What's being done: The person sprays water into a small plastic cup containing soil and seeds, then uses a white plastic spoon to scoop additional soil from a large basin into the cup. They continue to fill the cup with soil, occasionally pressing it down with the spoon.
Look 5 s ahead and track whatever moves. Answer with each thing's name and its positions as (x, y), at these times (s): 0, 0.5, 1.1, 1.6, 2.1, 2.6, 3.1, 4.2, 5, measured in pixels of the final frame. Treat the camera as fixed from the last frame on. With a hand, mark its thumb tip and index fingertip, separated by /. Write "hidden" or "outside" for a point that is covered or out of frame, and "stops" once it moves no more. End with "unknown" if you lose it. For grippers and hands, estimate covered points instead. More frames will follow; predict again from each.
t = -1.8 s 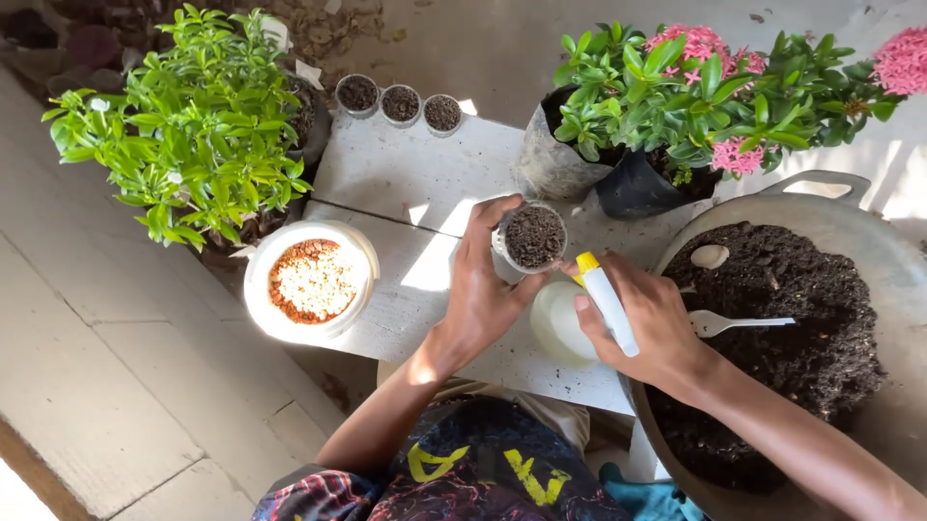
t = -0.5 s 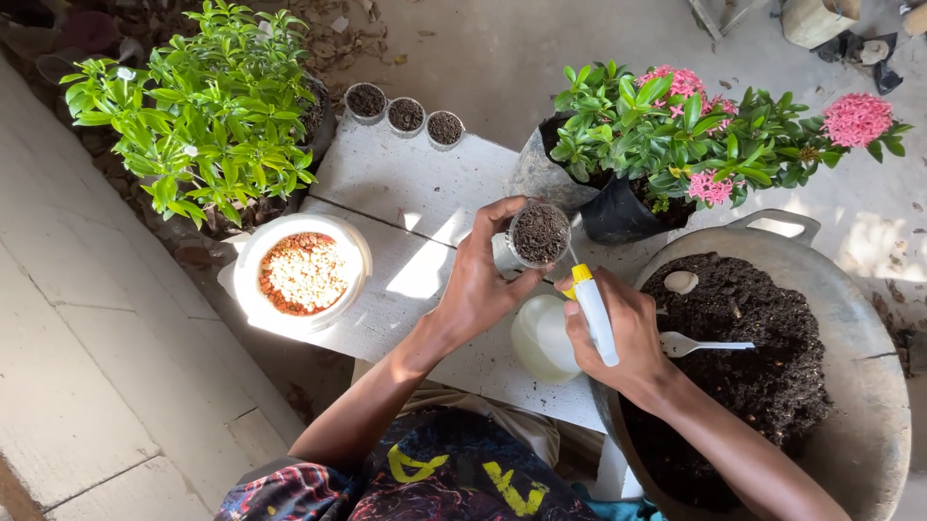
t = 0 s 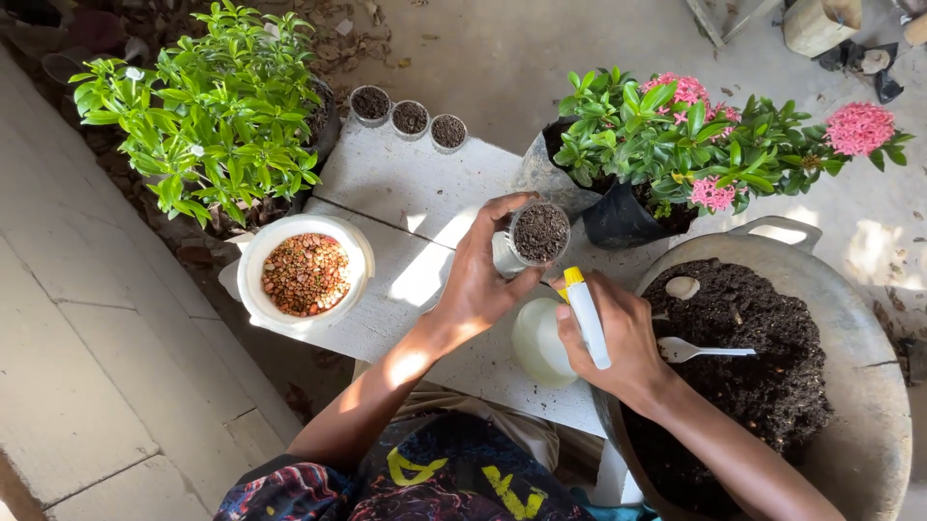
small plastic cup full of soil: (539, 234) (533, 229) (537, 238) (533, 229) (535, 230) (528, 221) (519, 223) (469, 154) (501, 155)
spray bottle with yellow nozzle: (565, 333) (563, 329) (561, 331) (560, 332) (568, 330) (565, 327) (563, 329) (590, 266) (608, 232)
left hand: (542, 266)/(521, 195) (535, 263)/(518, 193) (536, 268)/(521, 200) (537, 261)/(515, 192) (536, 261)/(520, 192) (536, 252)/(510, 183) (533, 253)/(502, 186) (487, 180)/(439, 109) (495, 176)/(505, 126)
right hand: (565, 304)/(558, 287) (566, 301)/(559, 289) (553, 309)/(550, 294) (544, 316)/(545, 300) (549, 311)/(548, 297) (544, 311)/(546, 291) (552, 312)/(547, 295) (621, 248)/(622, 233) (623, 256)/(631, 241)

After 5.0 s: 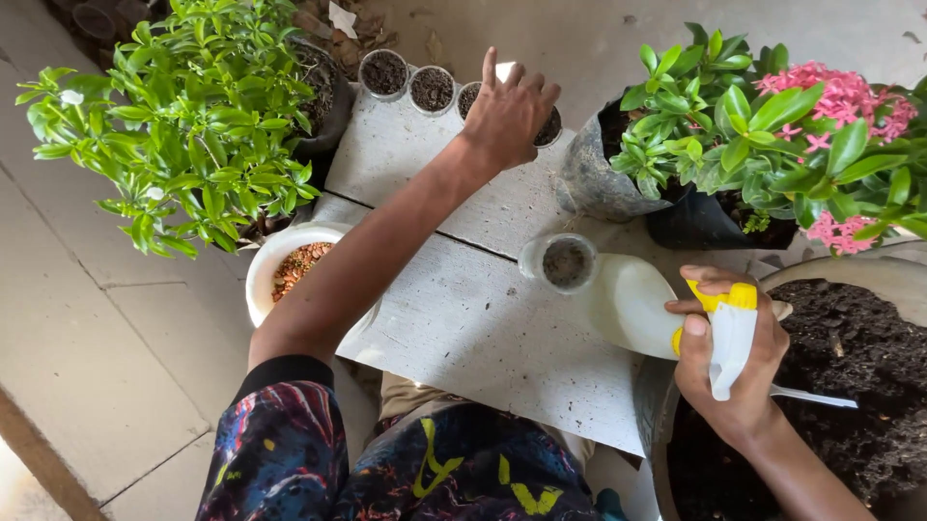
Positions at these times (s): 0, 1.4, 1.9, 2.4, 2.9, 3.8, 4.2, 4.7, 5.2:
small plastic cup full of soil: (545, 127) (520, 127) stops
spray bottle with yellow nozzle: (669, 316) (721, 305) stops
clear plastic cup: (565, 263) (565, 263) (565, 263) (553, 260) (558, 267) (595, 374) (832, 510) (762, 469) (770, 428)
white plastic spoon: (811, 397) (811, 397) (811, 397) (811, 397) (811, 397) (811, 397) (795, 397) (779, 398) (758, 394)
left hand: (536, 154)/(551, 91) (522, 161)/(519, 142) (520, 293)/(533, 220) (561, 298)/(550, 236) (559, 300)/(552, 240) (587, 372)/(558, 249) outside/(857, 462) (748, 473)/(794, 439) (776, 449)/(781, 391)
right hand: (689, 317)/(704, 288) (700, 378)/(819, 277) (598, 308)/(600, 268) (575, 245)/(576, 232) (574, 248)/(578, 243) (617, 341)/(622, 341) (866, 493)/(897, 467) (801, 428)/(803, 403) (792, 408)/(775, 390)

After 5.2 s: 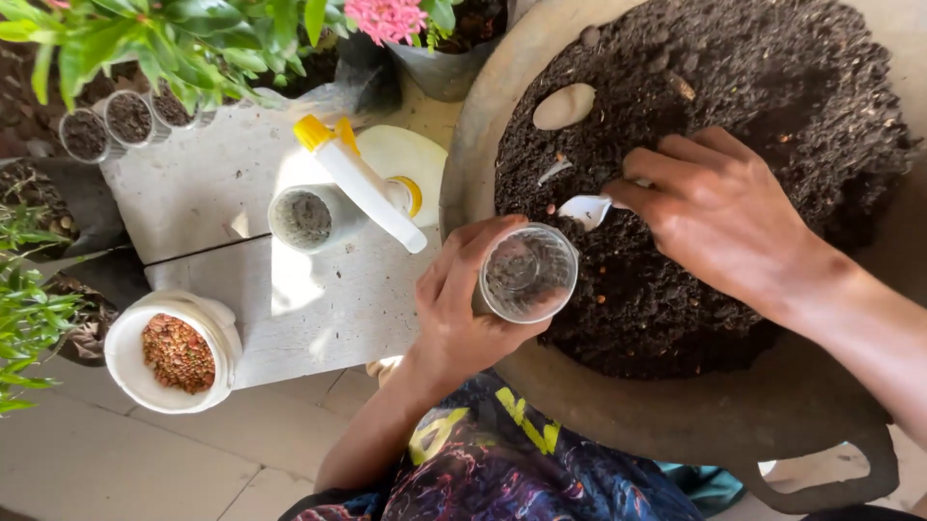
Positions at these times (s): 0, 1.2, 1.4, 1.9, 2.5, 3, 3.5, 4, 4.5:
clear plastic cup: (527, 274) (559, 264) (561, 266) (557, 270) (548, 263) (543, 264) (544, 267) (552, 261) (555, 260)
white plastic spoon: (597, 208) (592, 247) (581, 261) (618, 242) (651, 142) (644, 130) (614, 150) (638, 151) (580, 241)
left hand: (566, 285)/(513, 226) (582, 283)/(536, 217) (589, 286)/(541, 219) (585, 288)/(538, 222) (581, 280)/(530, 215) (576, 278)/(525, 215) (578, 281)/(529, 220) stops
right hand: (647, 199)/(614, 192) (643, 251)/(684, 272) (624, 281)/(652, 281) (703, 235)/(692, 235) (678, 128)/(675, 133) (669, 119)/(671, 116) (671, 128)/(625, 142) (661, 141)/(658, 126) (632, 240)/(643, 245)

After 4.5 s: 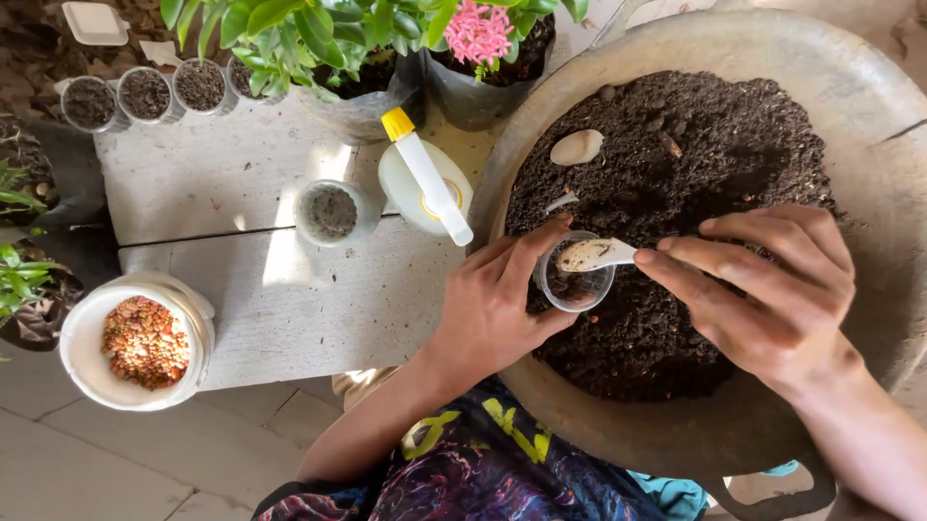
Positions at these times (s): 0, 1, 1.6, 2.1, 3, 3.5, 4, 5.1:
white plastic spoon: (605, 253) (645, 172) (636, 185) (642, 228) (626, 242) (633, 194) (599, 211) (682, 169)
right hand: (645, 259)/(657, 262) (675, 155)/(667, 166) (680, 168)/(658, 169) (688, 219)/(687, 229) (706, 219)/(671, 239) (667, 190)/(658, 187) (632, 212)/(614, 208) (719, 161)/(718, 161)

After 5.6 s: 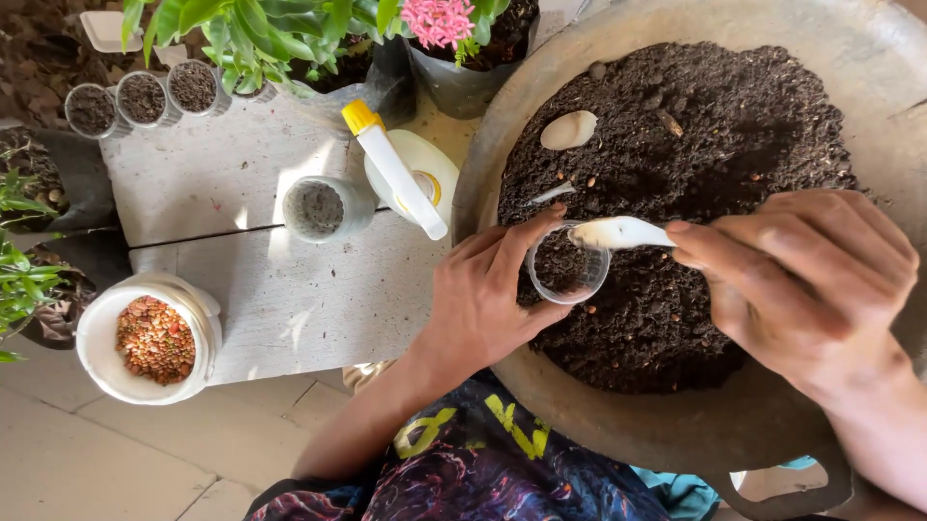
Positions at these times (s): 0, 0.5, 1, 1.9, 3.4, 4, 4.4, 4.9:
clear plastic cup: (566, 262) (549, 261) (545, 259) (564, 261) (559, 268) (545, 263) (548, 264) (562, 259)
white plastic spoon: (632, 233) (673, 173) (579, 210) (650, 183) (603, 261) (619, 167) (618, 177) (646, 172)
left hand: (591, 287)/(557, 218) (585, 282)/(537, 215) (581, 276)/(531, 215) (588, 278)/(552, 221) (585, 287)/(551, 221) (574, 280)/(533, 222) (577, 280)/(537, 219) (586, 278)/(551, 214)
right hand: (681, 232)/(680, 236) (705, 161)/(715, 163) (596, 195)/(604, 204) (693, 169)/(703, 161) (651, 251)/(654, 258) (665, 147)/(644, 161) (702, 157)/(645, 163) (688, 151)/(687, 149)

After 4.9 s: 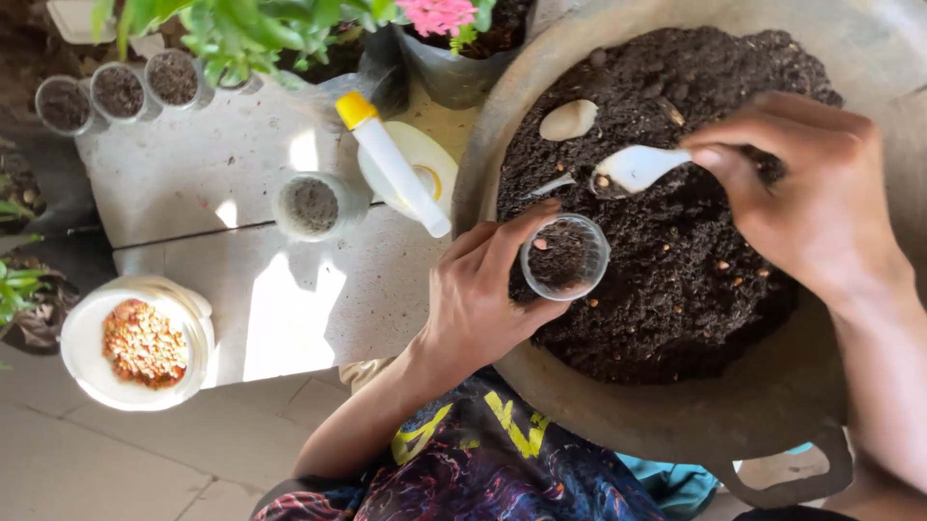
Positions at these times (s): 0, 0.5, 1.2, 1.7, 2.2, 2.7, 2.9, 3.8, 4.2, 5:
white plastic spoon: (647, 165) (613, 242) (713, 170) (625, 283) (628, 277) (623, 257) (618, 261) (648, 234) (621, 249) (690, 211)
right hand: (690, 144)/(690, 142) (659, 239)/(685, 239) (819, 170)/(794, 160) (682, 272)/(649, 262) (672, 255)/(652, 255) (668, 242)/(641, 242) (669, 241)/(633, 250) (704, 220)/(701, 218) (669, 258)/(674, 254) (807, 204)/(774, 214)

